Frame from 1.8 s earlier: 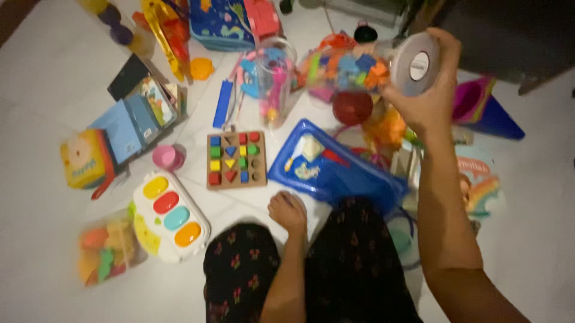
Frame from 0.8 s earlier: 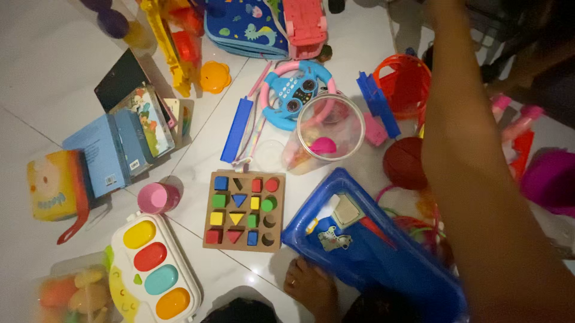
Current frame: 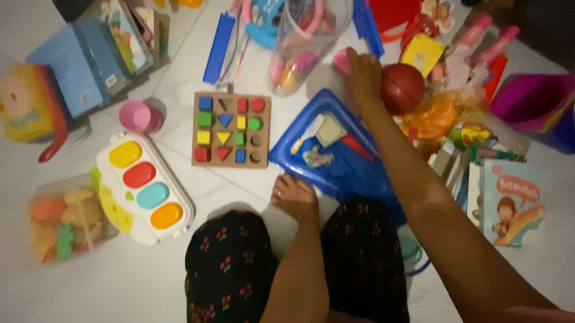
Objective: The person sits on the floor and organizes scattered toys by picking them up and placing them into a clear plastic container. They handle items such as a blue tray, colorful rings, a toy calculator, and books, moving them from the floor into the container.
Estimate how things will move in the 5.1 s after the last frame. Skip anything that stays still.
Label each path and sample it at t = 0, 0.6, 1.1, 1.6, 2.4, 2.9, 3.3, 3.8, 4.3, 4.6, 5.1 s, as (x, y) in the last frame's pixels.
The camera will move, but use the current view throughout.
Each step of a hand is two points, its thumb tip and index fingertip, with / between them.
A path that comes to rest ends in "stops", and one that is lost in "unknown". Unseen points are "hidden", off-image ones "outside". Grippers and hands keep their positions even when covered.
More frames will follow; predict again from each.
blue inflatable tray: (334, 154) (352, 172) (349, 157) (320, 180) (287, 187) (269, 203) (303, 192) (247, 201) (270, 199) (306, 207) (292, 219)
flat red plastic strip: (357, 147) (357, 147) (371, 137) (301, 166) (295, 176) (285, 192) (264, 215) (262, 224) stops
small pale green card box: (330, 131) (330, 131) (330, 131) (330, 131) (330, 131) (275, 162) (271, 186) (281, 235) stops
white toy knife with yellow handle: (306, 135) (306, 135) (306, 135) (306, 135) (306, 135) (306, 135) (306, 135) (230, 150) (242, 183) (242, 207) hidden
left hand: (299, 180)/(286, 173) (314, 179)/(300, 181) (308, 177)/(298, 165) (276, 171)/(260, 154) (297, 165)/(282, 154) (288, 165)/(261, 159) (260, 189)/(248, 177) (255, 162)/(227, 151) (233, 184)/(220, 178) (221, 202)/(218, 196) (298, 193)/(282, 174)
right hand: (343, 67)/(348, 50) (378, 160)/(387, 148) (390, 136)/(395, 127) (345, 155)/(345, 152) (328, 192)/(333, 186) (307, 219)/(310, 210) (330, 164)/(338, 158) (293, 228)/(294, 220) (301, 186)/(306, 183) (333, 167)/(343, 157) (326, 195)/(336, 185)

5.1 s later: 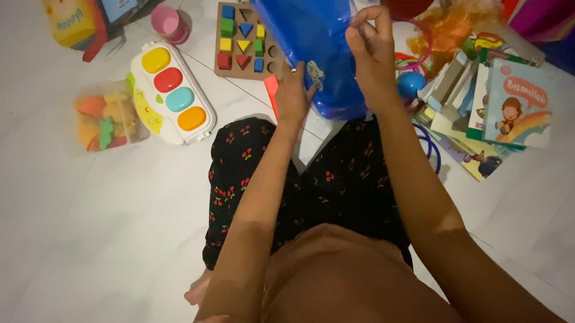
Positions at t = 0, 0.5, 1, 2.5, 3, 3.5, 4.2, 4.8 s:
clear jar of colorful blocks: hidden hidden hidden hidden hidden hidden outside (335, 62)
round translucent lid with label: hidden hidden hidden hidden hidden hidden outside (366, 15)
blue inflatable tray: (316, 49) (313, 57) (300, 57) hidden (540, 208) stops
white toy knife with yellow handle: hidden hidden hidden (381, 104) (355, 97) (312, 58) (291, 31) (300, 99)
small flat animal cutout: (314, 74) (327, 99) hidden (481, 80) (420, 71) outside outside (329, 55)
small blue building block: hidden hidden hidden (377, 47) (344, 52) (314, 45) (305, 21) (298, 13)
left hand: (316, 81)/(303, 59) (322, 104)/(324, 89) (331, 124)/(323, 105) (363, 41)/(375, 61) (336, 45)/(347, 60) (298, 42)/(317, 45) (288, 17)/(303, 17) (279, 7)/(299, 6)
right hand: (348, 33)/(357, 25) (349, 29)/(358, 23) (326, 42)/(327, 34) unknown

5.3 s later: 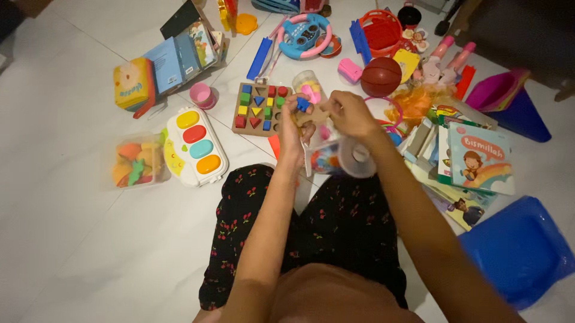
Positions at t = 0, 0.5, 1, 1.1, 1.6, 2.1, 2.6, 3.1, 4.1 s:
clear jar of colorful blocks: (331, 159) (332, 157) (320, 163) (319, 159) (310, 152) (321, 148) (323, 153) (329, 141) (329, 141)
round translucent lid with label: (358, 157) (358, 157) (375, 149) (379, 147) (357, 121) (329, 127) (337, 137) (350, 120) (389, 132)
white toy knife with yellow handle: (305, 148) (329, 173) (325, 172) (324, 172) (321, 170) (312, 149) (301, 122) (288, 115) (315, 97)
small flat animal cutout: (315, 115) hidden hidden hidden hidden (305, 116) (322, 119) (322, 116) (332, 120)
small blue building block: (303, 104) (327, 124) (337, 133) (339, 136) (323, 141) (283, 101) (306, 113) (292, 104) (354, 132)
left hand: (291, 101)/(305, 99) (322, 118)/(329, 122) (359, 157)/(339, 133) (360, 158)/(341, 133) (340, 138)/(328, 144) (288, 99)/(290, 105) (334, 121)/(316, 114) (303, 107)/(301, 105) (334, 99)/(338, 92)
right hand: (327, 111)/(332, 108) (385, 72)/(364, 96) (379, 91)/(363, 102) (364, 90)/(351, 102) (350, 123)/(361, 116) (315, 145)/(325, 109) (333, 101)/(336, 101) (374, 81)/(369, 81) (398, 94)/(385, 108)

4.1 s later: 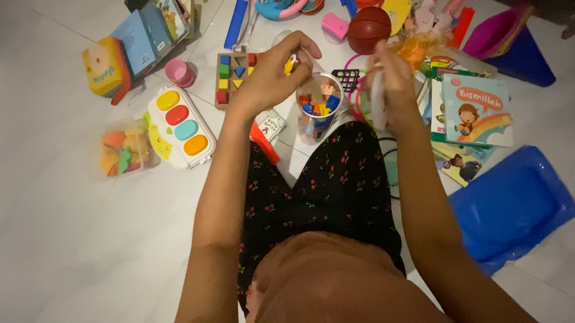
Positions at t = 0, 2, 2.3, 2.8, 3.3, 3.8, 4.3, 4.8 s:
clear jar of colorful blocks: (317, 109) (317, 109) (317, 109) (317, 109) (317, 109) (316, 120) (317, 116) (329, 104)
round translucent lid with label: (378, 97) outside (393, 76) (318, 91) (319, 96) (318, 102) (321, 101) (332, 93)
white toy knife with yellow handle: (290, 66) (318, 87) (307, 77) (281, 118) (295, 130) (296, 127) (297, 128) (267, 101)
clear jar with pink and yellow toys: (292, 60) (292, 60) (292, 60) (292, 60) (292, 60) (292, 60) (292, 60) (311, 54)
left hand: (312, 65)/(316, 56) (299, 56)/(287, 48) (299, 54)/(285, 42) (274, 70)/(282, 68) (303, 89)/(306, 81) (315, 113)/(309, 83) (331, 132)/(309, 86) (257, 79)/(256, 60)
right hand: (386, 52)/(373, 71) outside (412, 16)/(393, 37) (301, 52)/(317, 60) (309, 63)/(312, 72) (318, 61)/(324, 71) (355, 67)/(354, 66) (343, 84)/(350, 84)

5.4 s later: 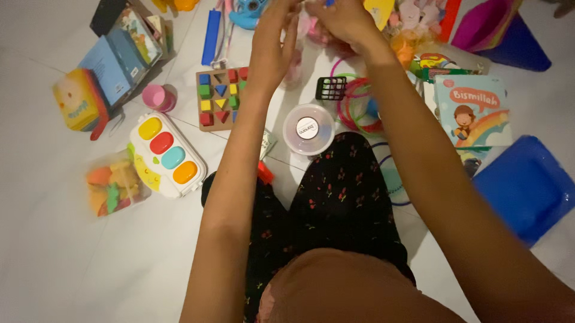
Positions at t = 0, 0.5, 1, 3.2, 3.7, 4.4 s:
clear jar with pink and yellow toys: (296, 43) (282, 24) (276, 48) (278, 42) (284, 40) (283, 54)
left hand: (296, 21)/(293, 0) (292, 27)/(294, 7) (281, 43)/(278, 27) (277, 52)/(263, 28) (278, 53)/(265, 27) (276, 58)/(265, 30)
right hand: (316, 10)/(324, 15) (357, 101)/(374, 86) outside outside (386, 93)/(392, 83) (344, 119)/(350, 97)

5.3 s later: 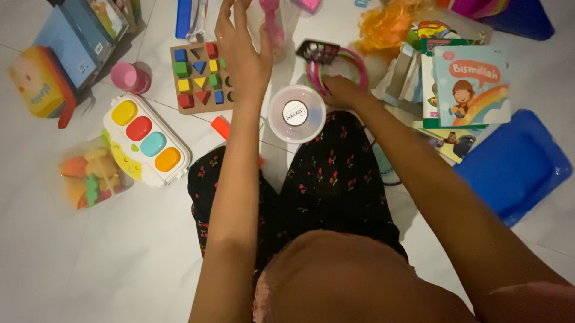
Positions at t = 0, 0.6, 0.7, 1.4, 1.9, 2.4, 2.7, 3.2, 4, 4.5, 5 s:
bunch of pink, red and green rings: (338, 72) (371, 47) (382, 42) (268, 85) (373, 151) (371, 175) (356, 174) (359, 169) (363, 166) (365, 175) (379, 182)
pair of dark blue rings: (385, 161) (385, 161) (385, 161) (385, 161) (385, 161) (385, 161) (404, 149) (432, 169) (511, 277) (500, 316) outside
small teal toy strainer: (383, 161) (383, 161) (383, 161) (383, 161) (383, 161) (383, 161) (383, 161) (407, 157) (423, 206) (459, 212) (469, 214)
small black plastic grid basket: (317, 51) (316, 28) stops
left hand: (264, 29)/outside (244, 54)/(224, 27) (239, 71)/(223, 46) (242, 84)/(248, 41) (331, 153)/(336, 133) (371, 143)/(385, 147) (363, 144)/(383, 141) (372, 150)/(391, 144) (384, 145)/(383, 153) (408, 136)/(407, 145) (414, 151)/(431, 153)
right hand: (321, 97)/(326, 89) (370, 41)/(366, 38) (381, 27)/(376, 29) (329, 77)/(316, 75) (464, 100)/(424, 86) (400, 133)/(420, 129) (403, 132)/(418, 129) (442, 137)/(441, 127) (471, 144)/(459, 131) (427, 209)/(404, 153) (450, 167)/(429, 136)

